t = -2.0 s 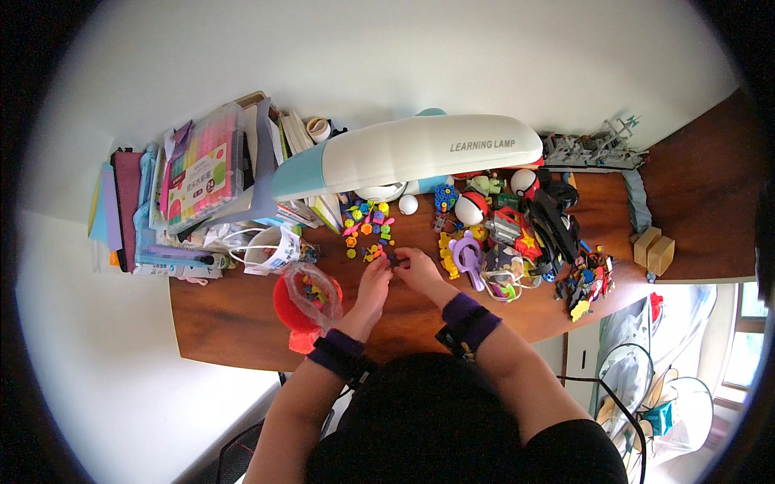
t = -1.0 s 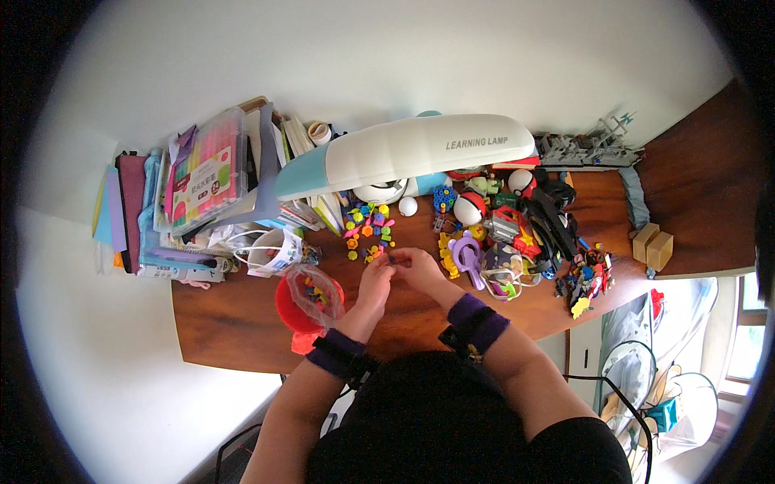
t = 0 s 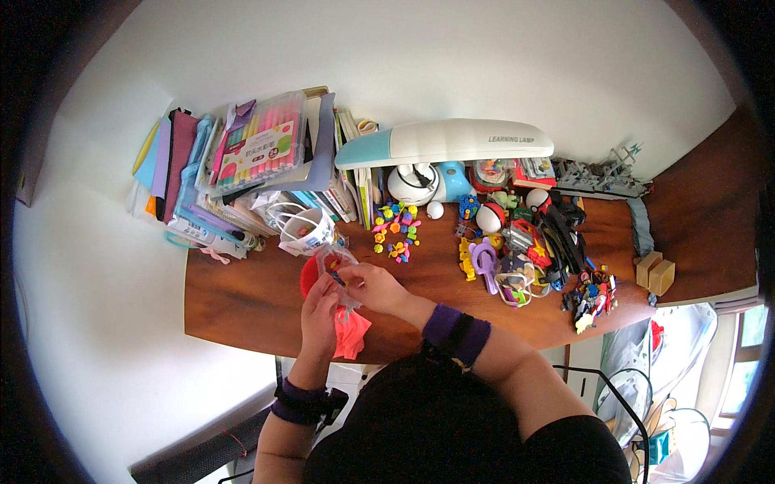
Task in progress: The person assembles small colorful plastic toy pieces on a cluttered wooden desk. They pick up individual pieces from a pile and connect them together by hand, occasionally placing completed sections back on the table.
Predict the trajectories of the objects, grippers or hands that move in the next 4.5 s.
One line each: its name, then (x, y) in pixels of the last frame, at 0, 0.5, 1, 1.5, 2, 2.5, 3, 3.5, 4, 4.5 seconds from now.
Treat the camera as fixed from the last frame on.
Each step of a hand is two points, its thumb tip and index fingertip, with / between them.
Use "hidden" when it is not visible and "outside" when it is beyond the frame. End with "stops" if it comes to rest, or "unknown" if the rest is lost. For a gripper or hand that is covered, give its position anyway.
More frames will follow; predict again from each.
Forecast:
small pink toy piece: (406, 254) (406, 254) (405, 253) (404, 253) (405, 258) (408, 257) (391, 251) (343, 278) hidden hidden
left hand: (332, 295)/(332, 275) (340, 295)/(338, 275) (387, 271)/(383, 254) (402, 264)/(403, 254) (402, 264)/(404, 255) (405, 264)/(407, 254) (389, 266)/(388, 249) (345, 297)/(341, 277) (346, 301)/(344, 283) (386, 284)/(382, 263)
right hand: (349, 289)/(341, 273) (355, 292)/(348, 278) (395, 267)/(394, 252) (419, 270)/(417, 256) (410, 269)/(409, 257) (411, 270)/(410, 257) (398, 266)/(394, 251) (358, 290)/(349, 275) (369, 294)/(361, 281) (406, 272)/(403, 257)

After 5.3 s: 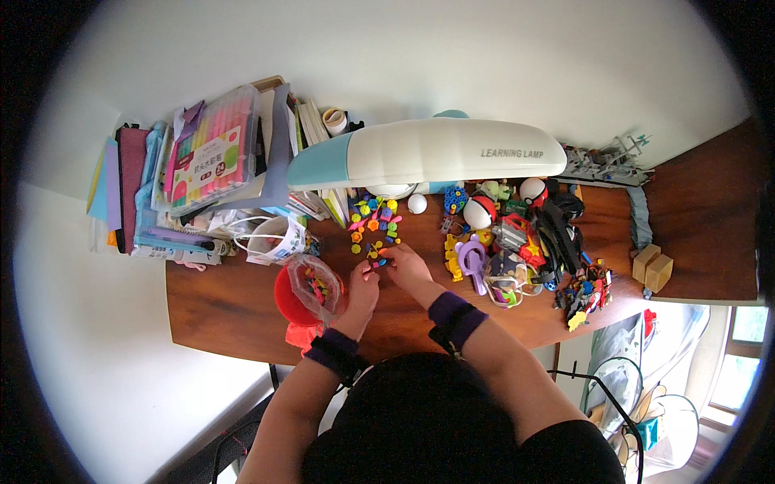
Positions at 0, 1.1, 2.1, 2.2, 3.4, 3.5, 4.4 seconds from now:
small pink and blue toy pieces: (378, 263) (390, 272) (323, 293) (321, 293) hidden hidden hidden
orange oblong toy piece: (378, 244) (378, 244) (378, 244) (378, 244) (384, 252) (384, 252) (387, 260)
left hand: (376, 275)/(368, 263) (388, 280)/(386, 266) (325, 318)/(316, 297) (325, 317)/(316, 296) (387, 268)/(379, 250) stops
right hand: (390, 266)/(385, 254) (392, 274)/(390, 265) (340, 295)/(333, 285) (341, 295)/(334, 285) (396, 267)/(395, 250) (394, 266)/(393, 250) (392, 272)/(391, 256)

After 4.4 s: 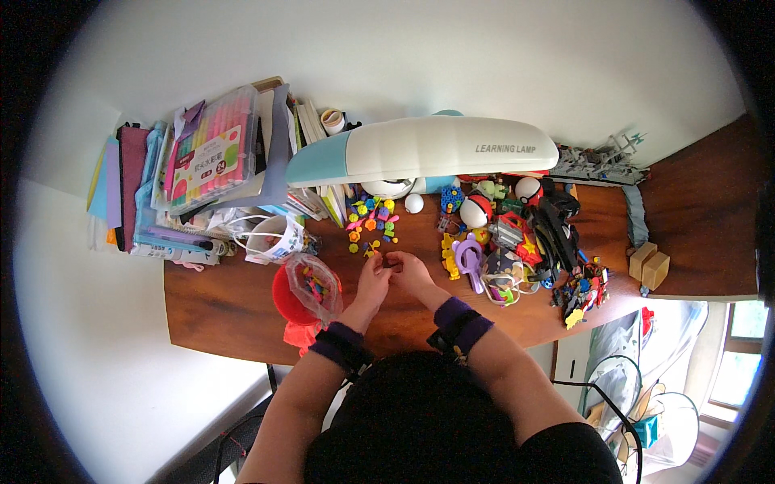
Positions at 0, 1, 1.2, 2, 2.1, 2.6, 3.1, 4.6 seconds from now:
orange oblong toy piece: (384, 260) (389, 257) (369, 256) (320, 289) hidden hidden hidden hidden
small lime green toy piece: (368, 254) (368, 254) (368, 254) (368, 254) (368, 254) (368, 254) (382, 246) (338, 266)
left hand: (389, 269)/(380, 253) (393, 272)/(387, 253) (378, 282)/(367, 259) (323, 309)/(312, 290) (324, 310)/(308, 291) (372, 289)/(361, 262) (389, 256)/(381, 240) (347, 301)/(337, 274)
right hand: (390, 272)/(388, 256) (394, 265)/(393, 253) (376, 267)/(374, 255) (338, 299)/(331, 285) (339, 298)/(332, 285) (370, 280)/(366, 267) (397, 251)/(398, 235) (353, 280)/(347, 260)

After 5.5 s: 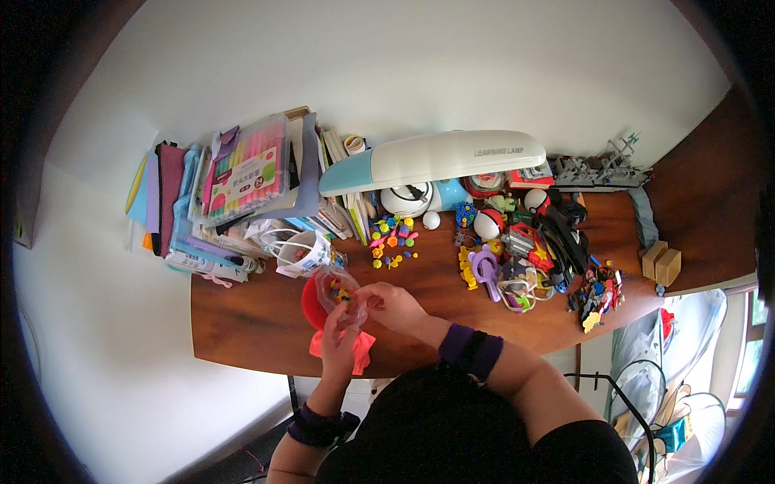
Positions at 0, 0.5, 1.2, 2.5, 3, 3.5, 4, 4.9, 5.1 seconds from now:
small yellow toy piece: (396, 261) (396, 261) (394, 267) (398, 270) (346, 297) hidden hidden hidden hidden
left hand: (357, 328)/(348, 305) (393, 299)/(386, 279) (398, 281)/(390, 268) (402, 285)/(395, 264) (347, 315)/(340, 293) (362, 310)/(357, 288) (392, 277)/(378, 263) (379, 266)/(375, 256) (383, 270)/(377, 259)
right hand: (370, 308)/(361, 293) (399, 292)/(397, 276) (401, 278)/(400, 264) (402, 279)/(401, 266) (355, 306)/(350, 292) (373, 300)/(367, 289) (395, 288)/(394, 277) (387, 276)/(387, 258) (391, 277)/(390, 259)

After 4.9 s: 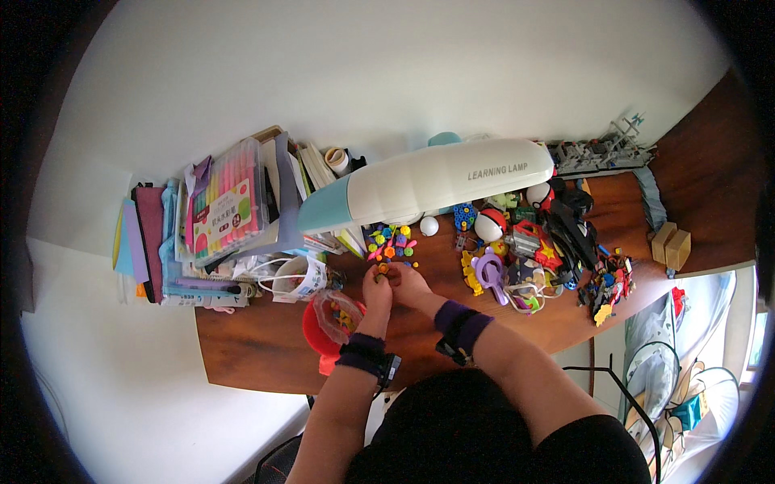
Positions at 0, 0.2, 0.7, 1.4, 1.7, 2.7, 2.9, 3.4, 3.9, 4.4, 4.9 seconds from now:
orange and yellow round toy piece: (383, 269) (387, 270) (380, 273) (347, 319) hidden hidden hidden hidden hidden hidden hidden
yellow-green round toy piece: (379, 278) (379, 278) (379, 278) (379, 278) (379, 278) (379, 278) (382, 277) (391, 284) (373, 291) (348, 324) (349, 322)
left hand: (381, 275)/(376, 264) (385, 280)/(379, 267) (386, 289)/(372, 269) (348, 342)/(341, 324) (354, 340)/(342, 320) (393, 286)/(381, 275) (394, 282)/(384, 271) (398, 290)/(387, 278) (384, 303)/(371, 283) (354, 335)/(349, 314) (362, 333)/(347, 310)
right hand: (390, 285)/(388, 266) (395, 287)/(392, 268) (392, 290)/(387, 268) (366, 329)/(357, 315) (372, 325)/(362, 311) (395, 294)/(393, 274) (391, 290)/(386, 272) (400, 294)/(396, 277) (387, 300)/(378, 281) (365, 329)/(354, 314) (367, 327)/(360, 314)

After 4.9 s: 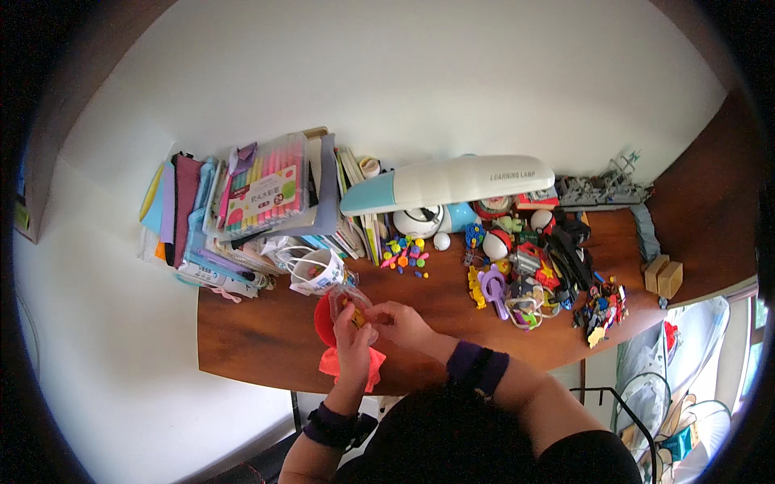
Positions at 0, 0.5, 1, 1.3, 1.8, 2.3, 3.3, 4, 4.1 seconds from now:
tiny blue and yellow toy pieces: (421, 275) (421, 275) (421, 275) (418, 276) (419, 289) (422, 299) (355, 312) hidden hidden
left hand: (370, 330)/(357, 308) (411, 299)/(399, 279) (410, 288)/(400, 276) (413, 285)/(408, 273) (416, 296)/(412, 286) (423, 306)/(422, 297) (358, 333)/(352, 313) (403, 268)/(400, 255) (403, 264)/(399, 255)
right hand: (375, 326)/(370, 314) (412, 305)/(408, 296) (430, 288)/(429, 275) (420, 287)/(420, 274) (424, 294)/(421, 286) (426, 304)/(426, 295) (361, 321)/(359, 311) (408, 292)/(415, 267) (409, 291)/(416, 265)

